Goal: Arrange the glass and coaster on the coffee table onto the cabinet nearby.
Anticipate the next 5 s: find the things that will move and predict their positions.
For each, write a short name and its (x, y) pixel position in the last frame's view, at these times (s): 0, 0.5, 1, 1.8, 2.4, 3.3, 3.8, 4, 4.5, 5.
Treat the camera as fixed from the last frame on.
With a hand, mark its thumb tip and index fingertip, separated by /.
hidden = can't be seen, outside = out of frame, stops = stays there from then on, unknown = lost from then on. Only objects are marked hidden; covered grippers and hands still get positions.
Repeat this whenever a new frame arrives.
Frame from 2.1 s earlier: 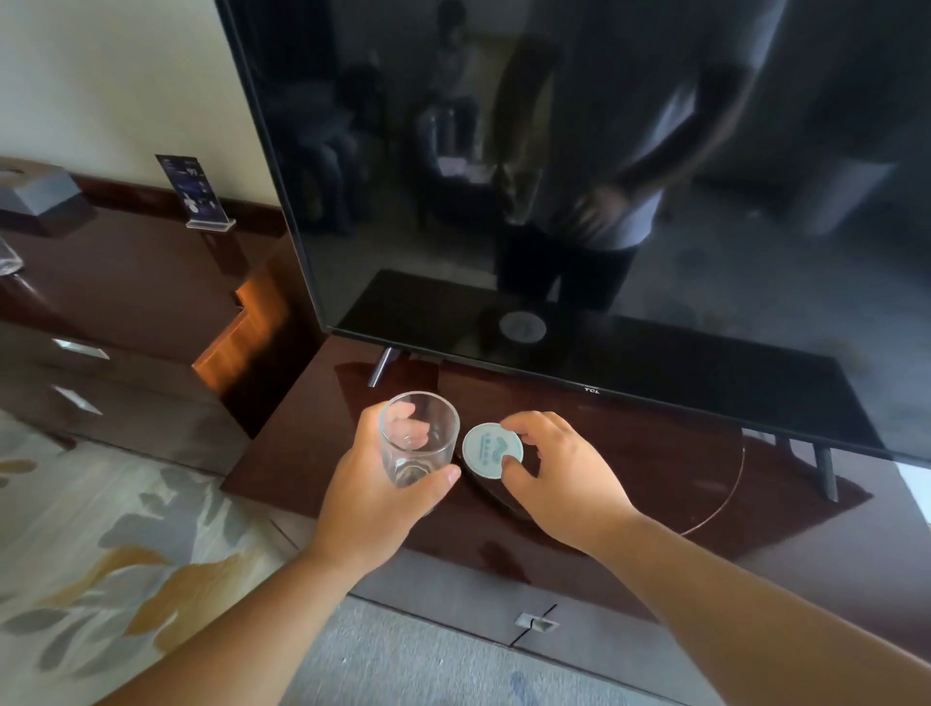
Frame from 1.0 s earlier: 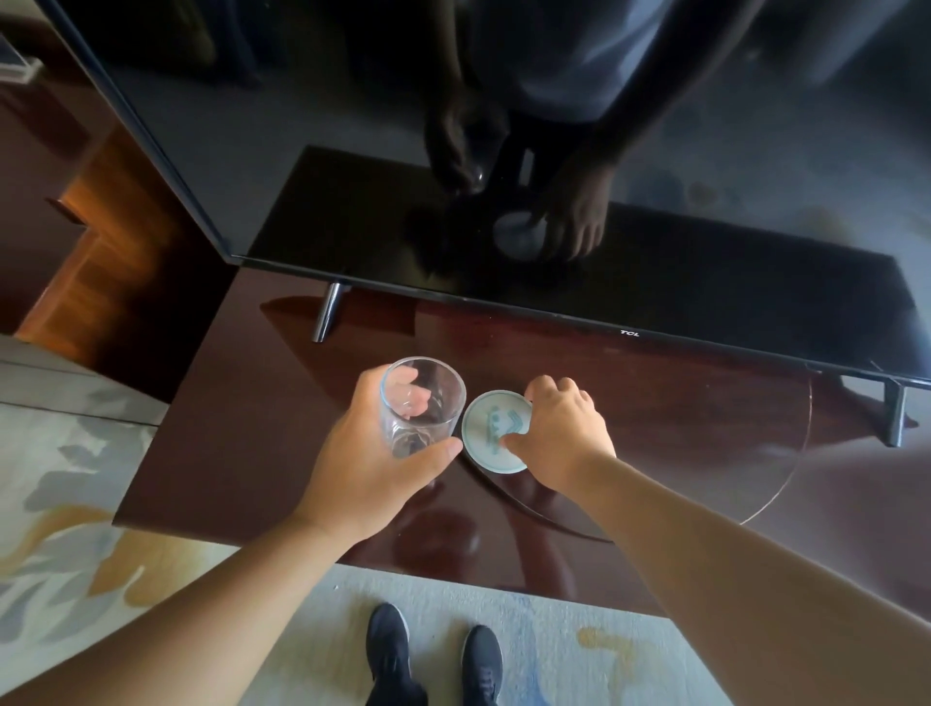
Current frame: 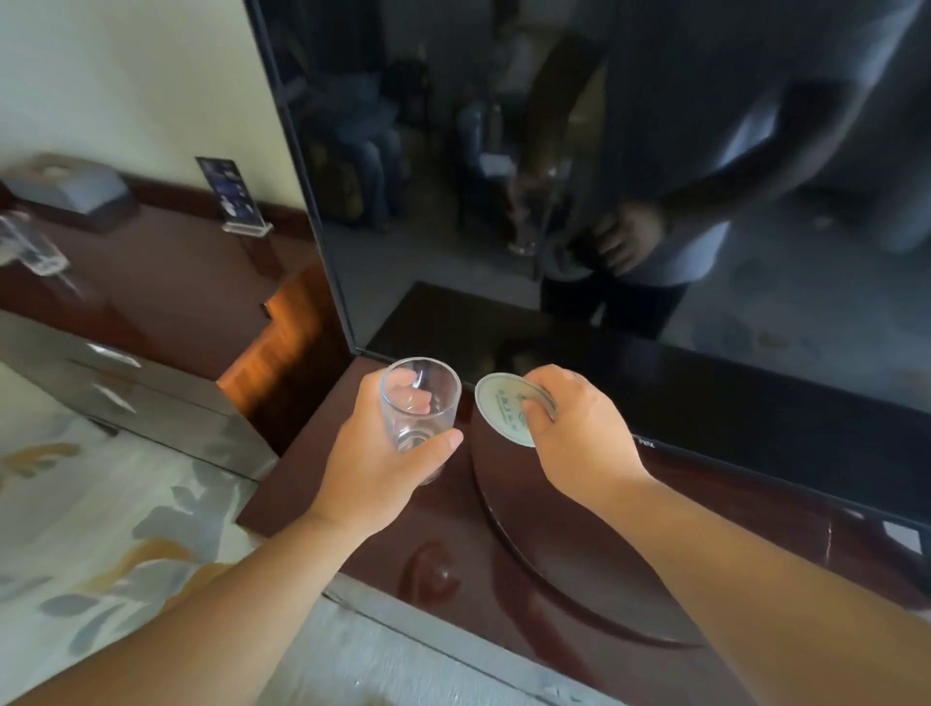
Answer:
clear drinking glass: (419, 413) (167, 411) outside outside outside outside outside (14, 127) (80, 132) (102, 144)
round white coaster with green logo: (514, 409) (323, 346) outside outside outside outside (31, 138) (77, 148) (129, 168) (170, 200)
left hand: (459, 440)/(420, 376) (236, 425)/(172, 349) outside outside outside outside outside (30, 133)/(24, 111) (77, 138)/(97, 125) (99, 153)/(116, 139)
right hand: (531, 394)/(518, 386) (334, 321)/(321, 307) outside outside outside outside (37, 129)/(33, 129) (84, 141)/(79, 140) (133, 160)/(136, 163) (171, 193)/(178, 196)

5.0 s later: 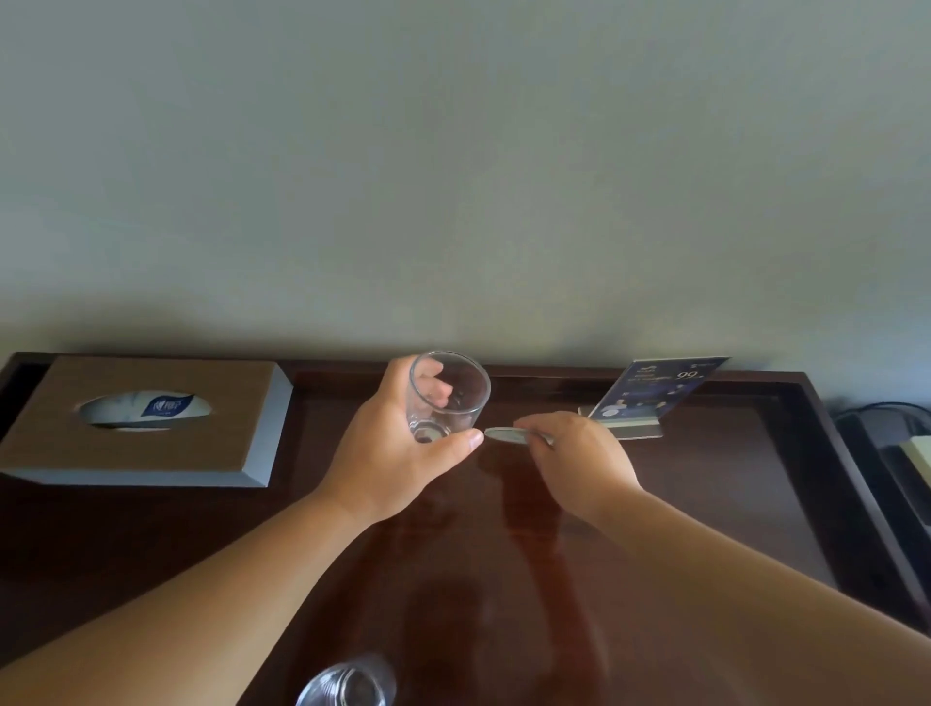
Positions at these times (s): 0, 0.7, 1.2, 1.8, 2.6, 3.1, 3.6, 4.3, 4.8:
clear drinking glass: (444, 400) (435, 415) (418, 421) (408, 432) (399, 450) (396, 455) (405, 451) (421, 445) (470, 410)
round white coaster with green logo: (516, 435) (516, 467) (510, 465) (502, 462) (504, 442) (500, 442) (496, 440) (495, 424) (500, 426)
left hand: (481, 439)/(450, 369) (475, 446)/(440, 380) (458, 448)/(423, 384) (447, 460)/(410, 395) (438, 480)/(399, 409) (434, 485)/(397, 417) (445, 482)/(406, 414) (461, 478)/(423, 410) (503, 444)/(477, 382)
right hand: (532, 428)/(513, 417) (525, 489)/(517, 454) (499, 493)/(515, 420) (512, 492)/(490, 423) (509, 466)/(508, 417) (479, 465)/(512, 407) (496, 467)/(513, 407) (498, 448)/(519, 401) (515, 456)/(529, 406)

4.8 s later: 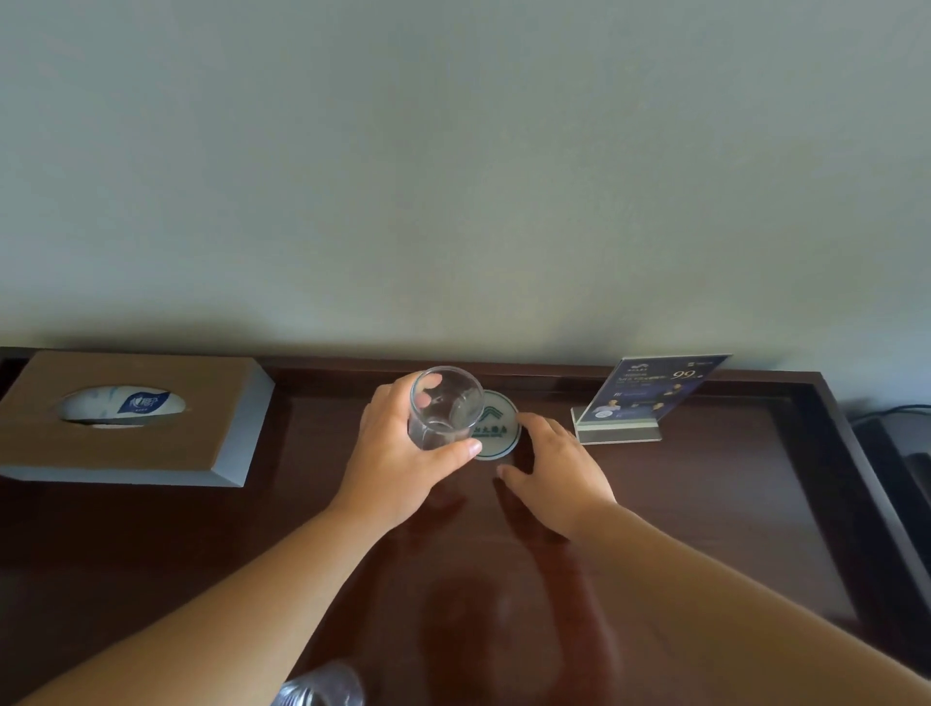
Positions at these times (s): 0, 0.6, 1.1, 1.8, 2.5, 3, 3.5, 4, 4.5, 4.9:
clear drinking glass: (444, 410) (492, 397) stops
clear drinking glass: (320, 689) (320, 689) (320, 689) (320, 689) (320, 689) (320, 689) (320, 689) (318, 704) outside outside
left hand: (478, 447)/(451, 381) (517, 425)/(492, 364) (518, 427)/(485, 363) (394, 417)/(343, 337) outside/(27, 563) outside/(65, 681) outside outside/(95, 694) outside/(127, 647) outside/(102, 694)
right hand: (500, 459)/(517, 405) (513, 466)/(518, 408) (510, 469)/(519, 407) (490, 507)/(495, 440) outside/(368, 648) outside outside/(330, 669) outside/(300, 682) outside/(260, 680) outside/(268, 695)

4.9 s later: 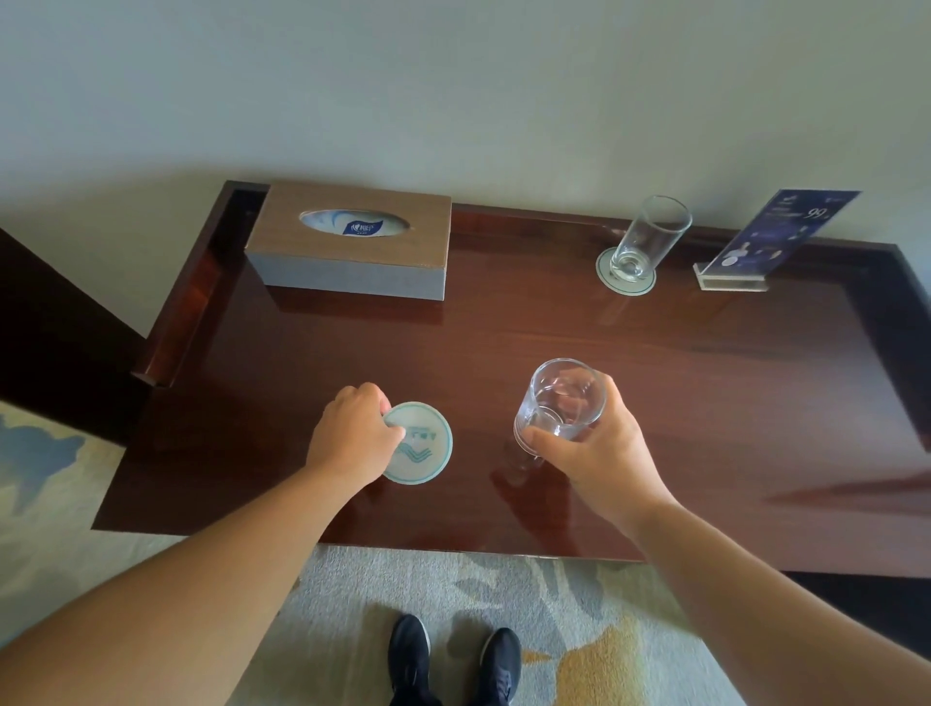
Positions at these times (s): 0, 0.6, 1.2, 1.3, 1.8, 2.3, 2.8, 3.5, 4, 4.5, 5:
clear drinking glass: (559, 406) (645, 355) (718, 316) (707, 303) (672, 244) (662, 251) (674, 263) (672, 261) (670, 258) (664, 256) (617, 237)
round white coaster with green logo: (413, 443) (463, 391) (546, 333) (543, 316) (547, 254) (549, 249) (566, 243) (540, 281) (544, 264) stops
left hand: (399, 423)/(386, 414) (452, 369)/(453, 371) (536, 305)/(533, 305) (533, 292)/(532, 293) (530, 234)/(537, 234) (532, 224)/(535, 227) (546, 238)/(549, 241) (530, 317)/(527, 285) (544, 293)/(531, 267) (546, 288)/(533, 256) (539, 271)/(530, 237)
right hand: (523, 431)/(556, 378) (601, 384)/(641, 321) (678, 342)/(714, 278) (666, 327)/(701, 266) (633, 263)/(669, 217) (630, 268)/(657, 225) (645, 284)/(669, 242) (644, 282)/(666, 243) (640, 279)/(662, 238) (636, 278)/(658, 236) (594, 255)/(609, 221)

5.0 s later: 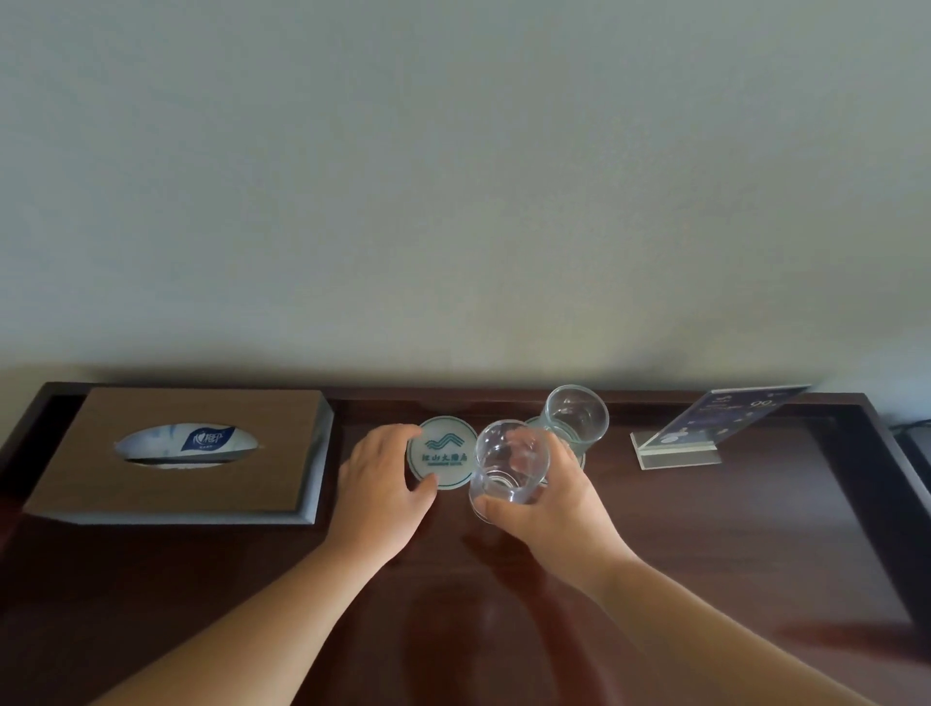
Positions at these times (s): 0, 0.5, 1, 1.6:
clear drinking glass: (508, 469) (446, 420) stops
left hand: (432, 476)/(420, 431) (394, 467)/(381, 419) (406, 463)/(393, 415) (402, 463)/(390, 414)
right hand: (474, 504)/(500, 438) (419, 450)/(444, 393) (423, 452)/(446, 397) (427, 461)/(457, 395)

